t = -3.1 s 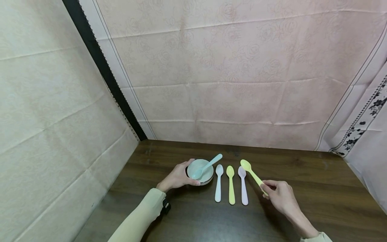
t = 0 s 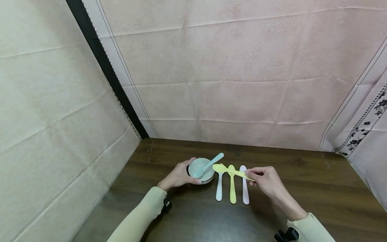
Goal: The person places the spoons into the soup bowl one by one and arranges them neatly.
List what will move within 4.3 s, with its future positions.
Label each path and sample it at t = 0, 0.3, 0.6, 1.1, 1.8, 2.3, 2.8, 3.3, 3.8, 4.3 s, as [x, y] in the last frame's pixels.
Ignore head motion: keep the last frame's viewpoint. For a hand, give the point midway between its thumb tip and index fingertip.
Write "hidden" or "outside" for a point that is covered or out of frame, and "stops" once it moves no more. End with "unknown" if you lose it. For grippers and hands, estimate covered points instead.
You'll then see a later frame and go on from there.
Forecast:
yellow plastic spoon: [232, 172] [231, 171] [229, 171] [225, 171] [221, 170] [216, 170] [213, 170] stops
right hand: [244, 174] [242, 173] [239, 172] [235, 170] [230, 169] [225, 169] [221, 169] [219, 168] stops

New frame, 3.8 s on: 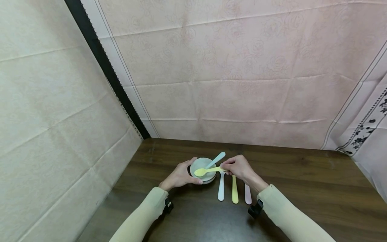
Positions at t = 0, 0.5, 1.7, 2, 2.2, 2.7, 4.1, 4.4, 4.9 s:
right hand: [220, 167] [220, 166] [219, 161] [219, 161] [218, 162] [220, 165] [230, 176] [232, 178] [236, 184]

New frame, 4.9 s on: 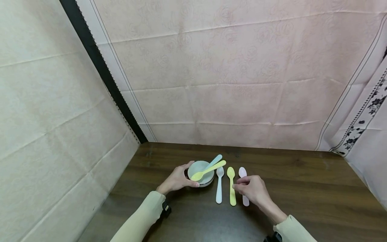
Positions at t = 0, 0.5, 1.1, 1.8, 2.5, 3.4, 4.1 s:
pale pink plastic spoon: [245, 198] [245, 198] [245, 198] [244, 186] stops
right hand: [233, 186] [238, 189] [242, 195] stops

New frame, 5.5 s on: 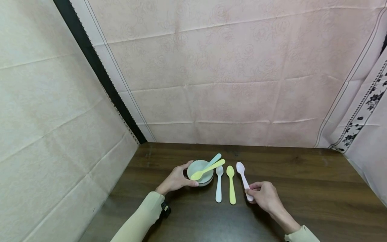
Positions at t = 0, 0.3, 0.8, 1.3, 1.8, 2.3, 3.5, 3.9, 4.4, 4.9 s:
pale pink plastic spoon: [245, 182] [245, 180] [246, 178] [246, 174] [245, 173] [242, 171] [234, 169] [231, 169] [227, 170] [222, 171]
right hand: [245, 190] [246, 188] [247, 186] [247, 182] [246, 180] [245, 178] [240, 175] [238, 175] [234, 173] [229, 172]

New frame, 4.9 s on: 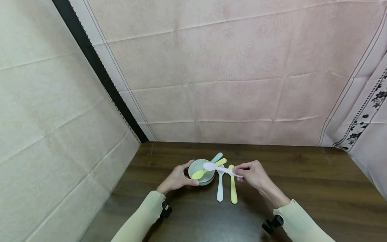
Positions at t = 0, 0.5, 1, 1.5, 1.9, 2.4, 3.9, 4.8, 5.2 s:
pale pink plastic spoon: [223, 170] [220, 170] [215, 172] [212, 174] [211, 175] [211, 175] [211, 171] stops
right hand: [231, 171] [228, 170] [222, 171] [219, 173] [218, 173] [218, 173] [220, 169] [222, 173] [224, 175]

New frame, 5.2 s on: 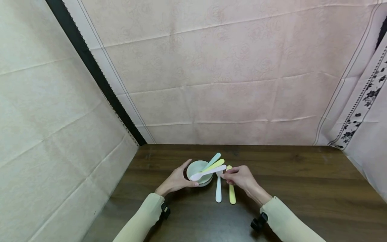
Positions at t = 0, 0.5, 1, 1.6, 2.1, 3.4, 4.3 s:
right hand: [221, 176] [223, 178] [225, 180] [228, 184] [229, 188] [229, 194] [230, 194]

